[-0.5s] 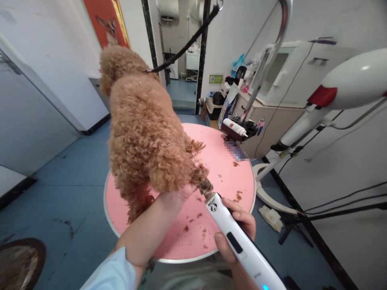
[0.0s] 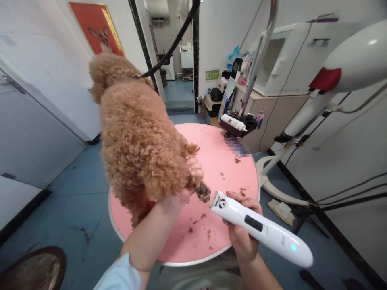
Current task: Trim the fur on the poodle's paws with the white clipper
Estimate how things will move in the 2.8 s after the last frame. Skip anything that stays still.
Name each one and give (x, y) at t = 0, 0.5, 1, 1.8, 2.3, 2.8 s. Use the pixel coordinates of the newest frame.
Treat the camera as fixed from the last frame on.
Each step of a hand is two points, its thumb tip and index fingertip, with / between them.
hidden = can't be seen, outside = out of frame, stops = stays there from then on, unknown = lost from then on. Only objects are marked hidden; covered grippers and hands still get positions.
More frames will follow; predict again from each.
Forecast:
white electric pet clipper: (260, 228) (256, 242) (240, 239) (217, 238) (252, 242) (267, 216)
right hand: (236, 229)/(239, 206) (225, 233)/(237, 208) (216, 244)/(232, 213) (198, 242)/(222, 219) (220, 225)/(232, 209) (254, 215)/(245, 192)

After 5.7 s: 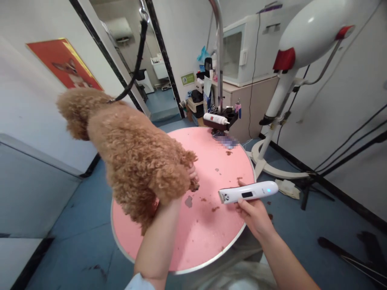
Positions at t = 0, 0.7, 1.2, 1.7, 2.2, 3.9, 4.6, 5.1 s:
white electric pet clipper: (249, 193) (233, 195) (242, 200) (219, 245) (215, 244) (222, 249) (228, 246) (233, 244)
brown poodle: (136, 157) (128, 159) (124, 159) (116, 165) (114, 163) stops
left hand: (184, 160)/(185, 166) (185, 162)/(173, 167) (182, 158)/(173, 167) (173, 161)/(165, 165) stops
right hand: (238, 196)/(239, 186) (230, 191)/(220, 187) (240, 198)/(229, 185) (206, 243)/(210, 241) (204, 239)/(207, 237) (208, 262)/(215, 249) unknown

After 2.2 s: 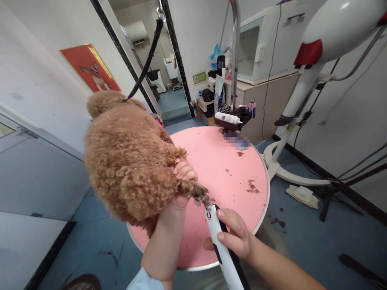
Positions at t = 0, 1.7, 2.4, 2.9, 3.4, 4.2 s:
white electric pet clipper: (225, 248) (232, 255) (239, 253) (246, 252) (247, 247) (264, 229)
right hand: (213, 242)/(217, 240) (217, 266)/(225, 254) unknown

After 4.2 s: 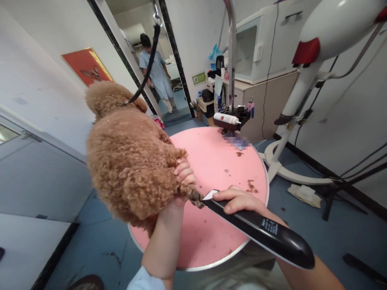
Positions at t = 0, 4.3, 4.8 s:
white electric pet clipper: (259, 228) (288, 171) (249, 239)
right hand: (254, 230)/(227, 213) (281, 166)/(276, 167) (247, 246)/(235, 233)

